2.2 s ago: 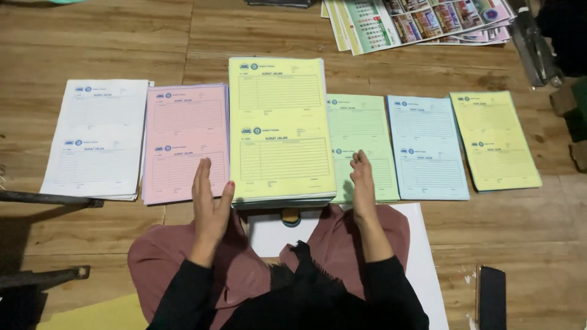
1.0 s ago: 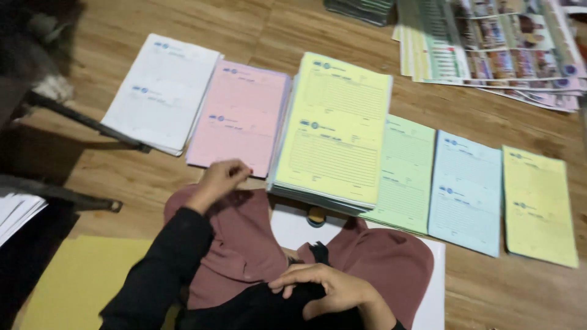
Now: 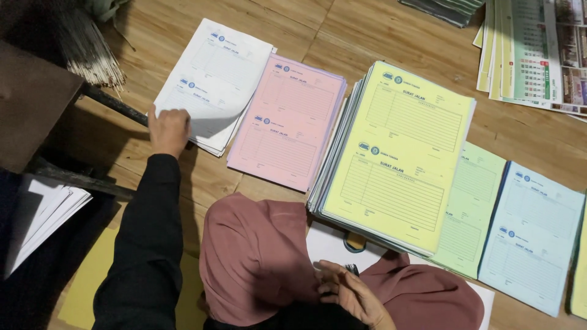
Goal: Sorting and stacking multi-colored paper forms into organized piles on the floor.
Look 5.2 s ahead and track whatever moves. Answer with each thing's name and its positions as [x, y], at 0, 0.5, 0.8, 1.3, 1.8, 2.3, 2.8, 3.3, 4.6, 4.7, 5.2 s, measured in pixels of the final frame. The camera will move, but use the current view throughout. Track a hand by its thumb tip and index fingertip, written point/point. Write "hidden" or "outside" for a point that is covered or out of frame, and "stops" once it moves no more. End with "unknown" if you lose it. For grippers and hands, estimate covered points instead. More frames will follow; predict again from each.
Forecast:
white paper form: [214, 78] [291, 102] [282, 117] [270, 127] [265, 107] [413, 94] [396, 152] [390, 152] [381, 146] stops
pink paper form: [288, 121] [288, 121] [288, 121] [312, 123] [279, 132] [451, 113] [460, 139] [446, 136] stops
yellow paper form: [581, 270] [581, 270] [581, 270] [581, 270] [581, 270] [581, 270] [581, 270] [581, 270] outside outside outside
left hand: [182, 119]/[184, 119] [281, 156]/[286, 151] [271, 192]/[277, 176] [271, 176]/[269, 172] [247, 127]/[239, 125] [415, 163]/[428, 167] [403, 221]/[410, 219] [408, 245]/[409, 226] outside outside outside
right hand: [345, 273]/[320, 263] [344, 276]/[321, 265] [336, 278]/[316, 266] [337, 286]/[319, 272] [345, 284]/[326, 273] [344, 281]/[325, 272] [340, 280]/[325, 271] [501, 291]/[492, 276] outside outside [532, 280]/[534, 279]

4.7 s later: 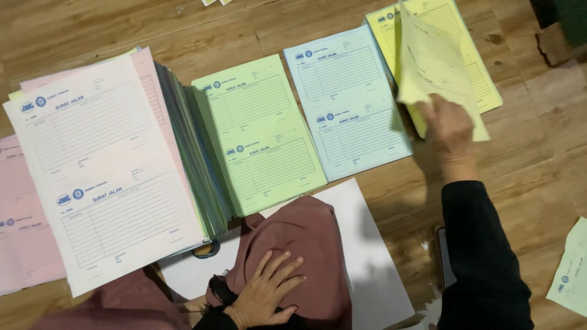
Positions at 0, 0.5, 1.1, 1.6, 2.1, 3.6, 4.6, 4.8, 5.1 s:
pink paper form: [23, 220] [23, 220] [23, 220] [23, 220] [23, 220] [5, 213] [43, 200] stops
yellow paper form: [436, 69] [377, 96] [366, 101] [286, 135] [279, 133] [249, 123] [287, 124] [280, 118] [220, 121]
blue paper form: [347, 103] [347, 103] [333, 119] [295, 95] [248, 79] [179, 81] [253, 82] [241, 77] [285, 78]
green paper form: [260, 134] [260, 134] [260, 134] [260, 134] [260, 134] [248, 146] [299, 158] [299, 150] [321, 106]
left hand: [296, 308]/[304, 278] [292, 316]/[302, 285] [278, 328]/[291, 298] outside/[277, 300] [112, 305]/[120, 292] [66, 260]/[63, 246] outside outside outside
right hand: [427, 105]/[421, 102] [360, 164]/[360, 162] [376, 153]/[378, 151] [254, 191]/[253, 193] [262, 200]/[268, 200] [239, 183]/[245, 176] [276, 191]/[280, 185] [273, 182]/[281, 176] [310, 120]/[317, 118]

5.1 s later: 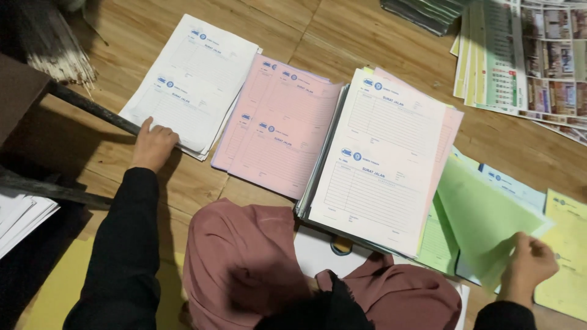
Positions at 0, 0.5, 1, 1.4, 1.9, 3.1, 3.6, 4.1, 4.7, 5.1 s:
yellow paper form: [449, 185] [423, 127] [378, 162] [393, 162] [393, 162] [393, 162] [378, 164] [388, 169] [396, 176] [396, 200]
blue paper form: [518, 197] [547, 196] [547, 196] [547, 196] [549, 177] [555, 186] [444, 218] [446, 224] [468, 231] [461, 213]
green paper form: [482, 218] [400, 101] [442, 149] [450, 153] [450, 153] [450, 153] [450, 153] [455, 192] [459, 208] [480, 198]
white paper form: [191, 82] [184, 92] [174, 107] [215, 109] [219, 123] [234, 121] [232, 132] stops
left hand: [170, 138]/[169, 142] [166, 140]/[167, 141] [179, 119]/[175, 118] [244, 177]/[244, 154] [248, 173]/[239, 150] [290, 155]/[291, 135] [360, 247]/[379, 221] [357, 226]/[356, 223] [364, 237]/[363, 229] [384, 273]/[399, 258]
right hand: [520, 236]/[524, 238] [403, 181]/[402, 187] [335, 217]/[336, 215] [379, 226]/[394, 206] [482, 197]/[499, 193] [525, 185]/[525, 182] [413, 248]/[414, 250] [405, 254]/[406, 248] [443, 242]/[421, 236] [432, 233]/[433, 230]

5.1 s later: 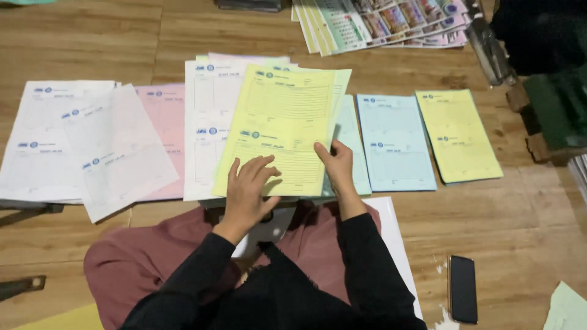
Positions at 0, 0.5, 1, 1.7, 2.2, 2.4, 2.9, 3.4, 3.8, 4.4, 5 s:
yellow paper form: [278, 131] [357, 140] [353, 129] [350, 126] [340, 125] [340, 127] [349, 128] [408, 122] [394, 132] [414, 170] [400, 77]
blue paper form: [352, 138] [352, 138] [352, 138] [352, 138] [352, 138] [352, 138] [352, 138] [352, 138] [352, 138] [446, 191] [373, 73]
green paper form: [339, 96] [392, 83] [385, 96] [370, 153] [358, 173] [358, 165] [358, 86] [358, 86] [345, 137] [355, 129] [355, 129]
left hand: [277, 194]/[276, 173] [291, 187]/[289, 160] [350, 191]/[351, 167] [348, 149]/[368, 137] [333, 165]/[334, 168] [334, 163]/[336, 165] [349, 161]/[351, 158] [331, 185]/[336, 183] [337, 184]/[341, 181] [405, 150]/[418, 127] [329, 200]/[339, 189]
right hand: [317, 145]/[320, 143] [393, 142]/[395, 140] [382, 131]/[383, 131] [361, 172]/[365, 159] [370, 183]/[364, 177] [369, 178]/[365, 176] [369, 168]/[374, 149] [425, 157]/[418, 148] [414, 153]/[410, 148] [411, 156]/[407, 144] [410, 100]/[402, 98]

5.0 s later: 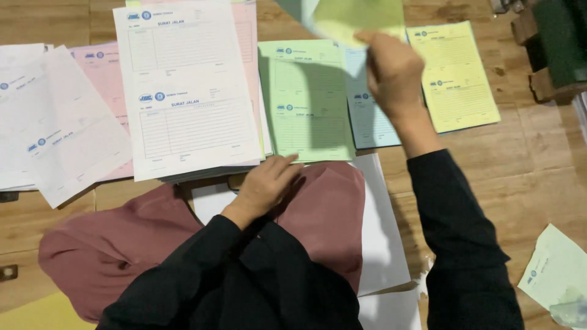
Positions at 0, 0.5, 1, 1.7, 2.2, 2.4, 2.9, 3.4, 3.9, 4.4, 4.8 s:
yellow paper form: [360, 20] [336, 82] [328, 90] outside [180, 89] [180, 88] [201, 82] [190, 74] [202, 89] [180, 76] [195, 84]
blue paper form: [301, 13] [291, 54] [284, 84] [213, 128] [148, 169] [153, 168] [207, 167] [200, 162] hidden hidden hidden
green paper form: [307, 101] [307, 101] [329, 115] outside hidden hidden hidden hidden hidden hidden hidden
left hand: [293, 173]/[301, 160] [298, 156]/[298, 156] [317, 129]/[322, 129] [235, 218]/[236, 201] [94, 155]/[87, 144] [80, 93]/[89, 96] [138, 19]/[139, 39] [143, 99]/[139, 108] [222, 178]/[218, 109] [166, 141]/[133, 104] [138, 137]/[121, 125]
right hand: [373, 49]/[363, 46] [337, 133]/[330, 130] [337, 141]/[334, 134] [304, 41]/[287, 19] [188, 173]/[182, 146] [195, 122]/[214, 89] [234, 21]/[259, 28] [235, 100]/[263, 98] [185, 6]/outside [243, 45]/[255, 28] [272, 118]/[282, 112]

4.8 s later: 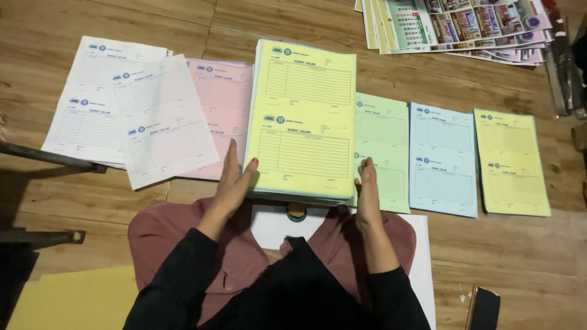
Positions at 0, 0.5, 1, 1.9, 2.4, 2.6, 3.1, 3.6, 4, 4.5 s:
yellow paper form: [512, 162] [512, 162] [512, 162] [512, 162] [507, 155] [506, 153] [516, 160] [478, 167] [458, 162] [464, 142]
blue paper form: [443, 159] [443, 159] [443, 159] [443, 159] [443, 159] [443, 159] [443, 159] [443, 159] [443, 159] [440, 173]
left hand: [256, 156]/[233, 140] [286, 231]/[292, 211] [283, 230]/[289, 217] [368, 219]/[371, 209] [375, 206]/[379, 191] [374, 205]/[377, 192] [368, 210]/[373, 196] [356, 214]/[364, 198] [357, 214]/[363, 197] [376, 257]/[380, 231]
right hand: [372, 165]/[370, 159] [305, 235]/[302, 212] [298, 229]/[301, 218] [480, 202]/[483, 206] [505, 206]/[504, 197] [506, 207]/[502, 206] [541, 199]/[541, 197] [449, 199]/[450, 200] [438, 211]/[443, 213] [477, 188]/[479, 186]

